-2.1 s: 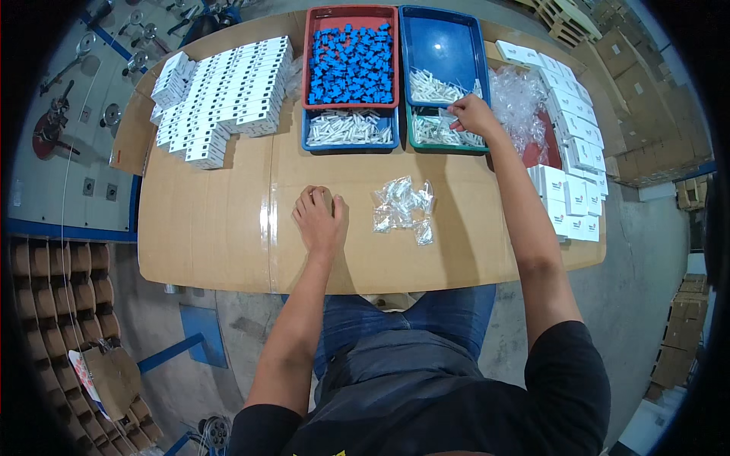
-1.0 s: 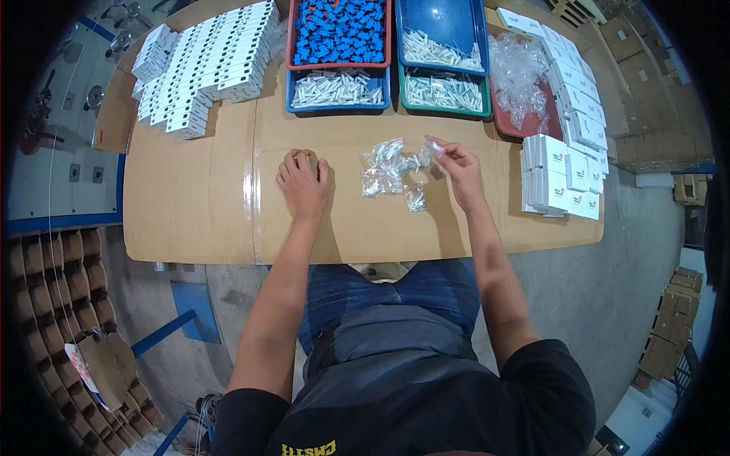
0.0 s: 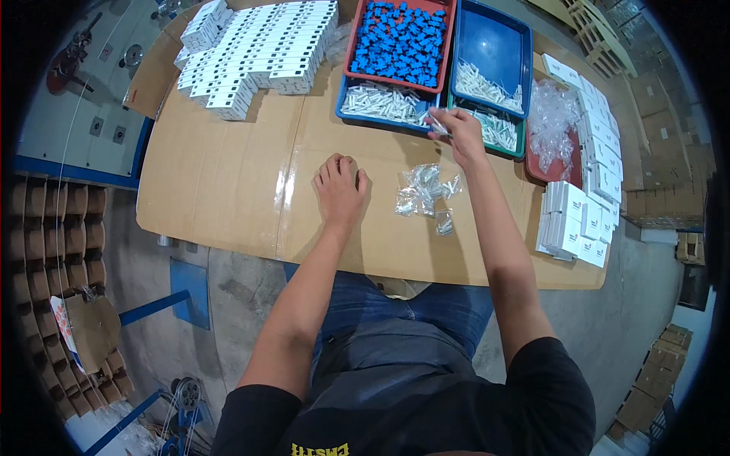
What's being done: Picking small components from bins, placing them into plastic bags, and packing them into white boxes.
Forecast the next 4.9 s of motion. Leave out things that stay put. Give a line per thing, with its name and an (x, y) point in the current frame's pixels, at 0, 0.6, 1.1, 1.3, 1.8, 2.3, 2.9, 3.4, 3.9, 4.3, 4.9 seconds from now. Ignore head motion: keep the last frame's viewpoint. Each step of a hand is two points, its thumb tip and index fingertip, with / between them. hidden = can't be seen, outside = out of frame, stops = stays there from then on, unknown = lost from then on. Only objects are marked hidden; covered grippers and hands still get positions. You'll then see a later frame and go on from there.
small clear plastic bag: (437, 124) (421, 106) (455, 106) (537, 115) hidden hidden hidden hidden hidden hidden hidden
small clear plastic bag: (444, 223) (444, 223) (444, 223) (444, 223) (440, 222) (466, 216) (511, 161) (512, 96) (501, 80) (504, 80) (570, 114)
right hand: (434, 110)/(435, 114) (412, 101)/(428, 106) (452, 98)/(451, 98) (532, 108)/(537, 108) (440, 223)/(451, 219) (470, 208)/(466, 201) (510, 153)/(507, 152) (503, 79)/(503, 80) (498, 72)/(505, 81) (501, 73)/(508, 75) (564, 99)/(564, 112)

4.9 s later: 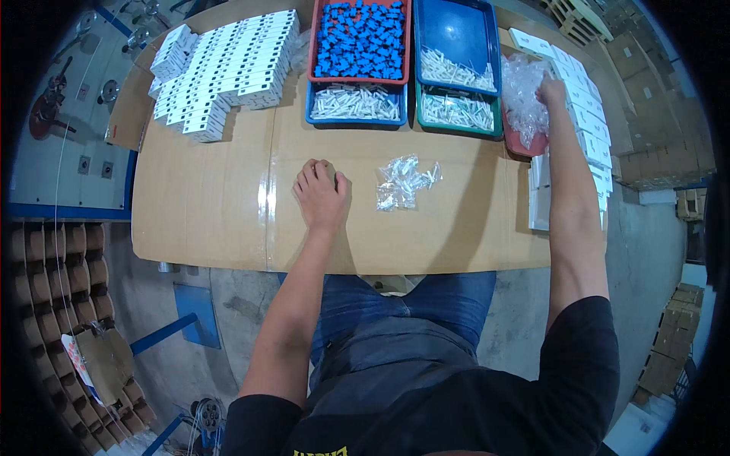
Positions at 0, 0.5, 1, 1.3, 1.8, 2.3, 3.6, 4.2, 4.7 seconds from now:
small clear plastic bag: (431, 177) (427, 176) (446, 177) (453, 172) (475, 174) (472, 158) (528, 90) hidden hidden
small clear plastic bag: hidden hidden hidden hidden hidden hidden hidden (413, 182) (445, 155)
right hand: (535, 70)/(537, 83) (434, 169)/(440, 166) (446, 172)/(444, 165) (464, 167)/(459, 158) (484, 162)/(483, 158) (477, 146)/(467, 141) (517, 82)/(523, 92) (416, 185)/(415, 176) (452, 145)/(443, 141)

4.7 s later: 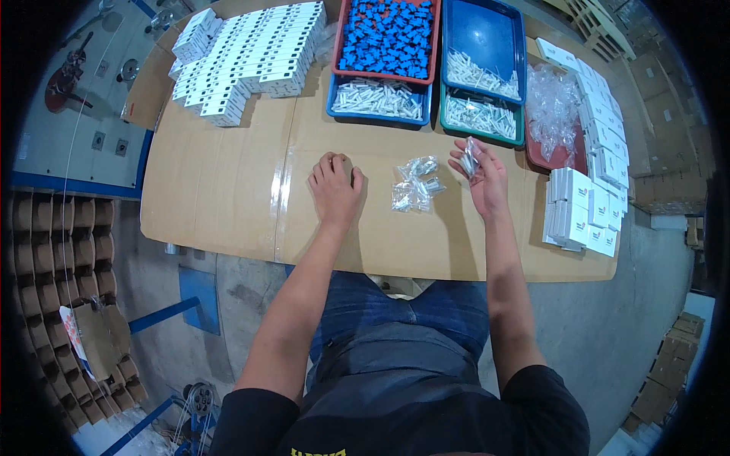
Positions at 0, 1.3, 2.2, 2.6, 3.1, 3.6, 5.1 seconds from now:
small clear plastic bag: (470, 160) (420, 96) hidden hidden hidden hidden hidden
small clear plastic bag: hidden hidden (421, 173) (430, 159) (502, 126) (505, 69) hidden
right hand: (477, 150)/(469, 145) (399, 96)/(426, 100) (432, 173)/(427, 157) (435, 150)/(429, 146) (498, 110)/(499, 117) (501, 63)/(501, 64) (431, 166)/(428, 156)

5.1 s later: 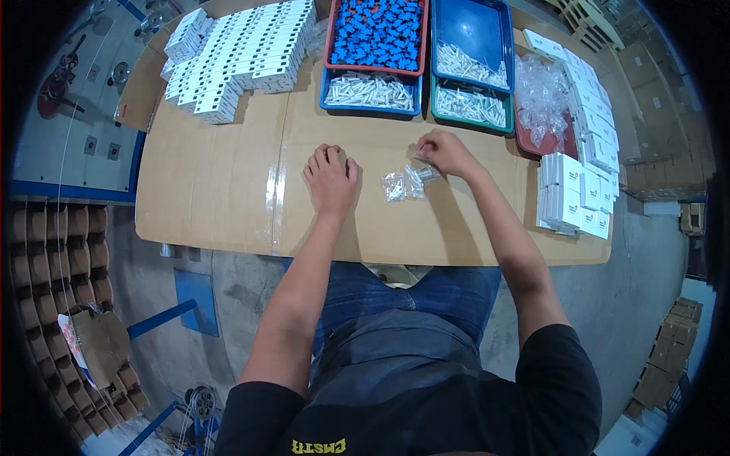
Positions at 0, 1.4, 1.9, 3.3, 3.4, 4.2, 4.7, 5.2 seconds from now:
small clear plastic bag: (420, 153) (428, 91) (464, 96) (569, 100) (569, 101) hidden hidden hidden
small clear plastic bag: (428, 174) (428, 174) (428, 174) (428, 174) (428, 174) (437, 168) (452, 167) (468, 146)
right hand: (423, 155)/(419, 145) (427, 74)/(417, 77) (469, 91)/(457, 87) (555, 96)/(560, 95) (553, 96)/(558, 95) (450, 162)/(441, 152) (471, 158)/(461, 153) (468, 128)/(466, 132)

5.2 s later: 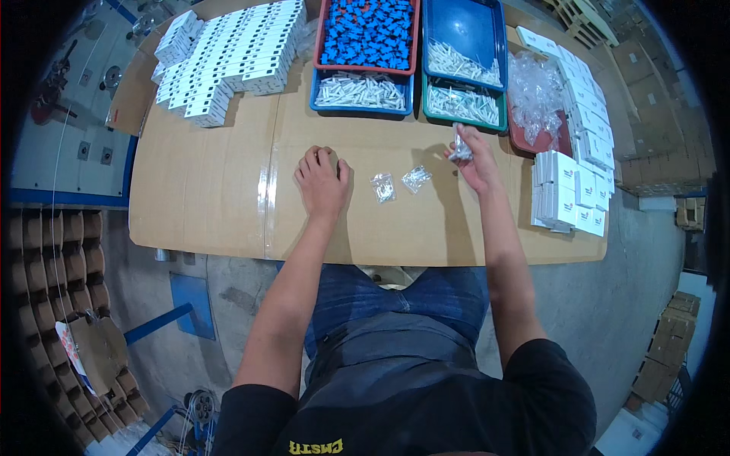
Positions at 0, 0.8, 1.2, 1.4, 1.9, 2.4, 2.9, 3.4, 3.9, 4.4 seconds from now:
small clear plastic bag: (461, 146) (394, 77) (397, 73) (398, 75) (522, 95) hidden hidden hidden hidden hidden
small clear plastic bag: (416, 179) (416, 179) (416, 179) (416, 179) (416, 179) (420, 184) (449, 177) (468, 166) (483, 129) (485, 69)
right hand: (461, 127)/(459, 131) (387, 83)/(396, 81) (397, 73)/(400, 68) (402, 73)/(401, 67) (521, 87)/(512, 92) (426, 183)/(416, 171) (453, 160)/(444, 160) (473, 157)/(460, 151) (475, 114)/(476, 119) (481, 66)/(479, 62)

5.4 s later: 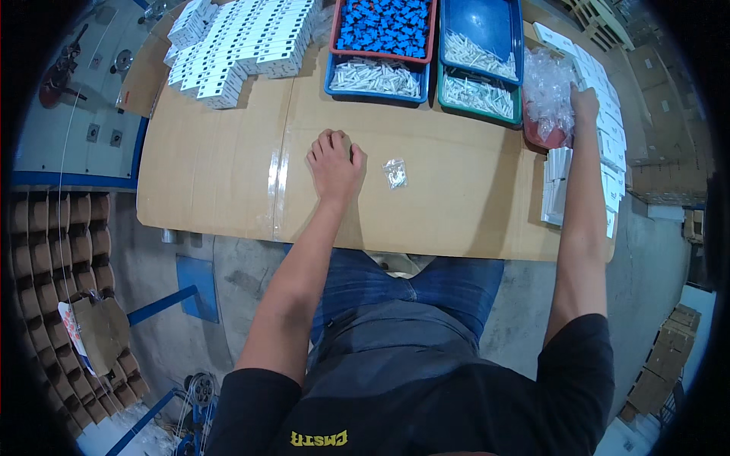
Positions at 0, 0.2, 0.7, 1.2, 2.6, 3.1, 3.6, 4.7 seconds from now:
small clear plastic bag: (396, 173) (396, 173) (407, 166) (482, 167) (477, 73) (576, 92) hidden hidden
left hand: (352, 148)/(340, 138) (349, 148)/(336, 138) (350, 148)/(339, 138) (350, 148)/(338, 138) (351, 148)/(339, 138) (346, 148)/(335, 137) (368, 206)/(365, 189) (446, 205)/(454, 201)
right hand: (566, 81)/(576, 88) (488, 116)/(488, 113) (406, 160)/(404, 164) (481, 154)/(476, 151) (480, 72)/(483, 70) (571, 93)/(574, 92) (482, 259)/(481, 249) (565, 220)/(578, 203)

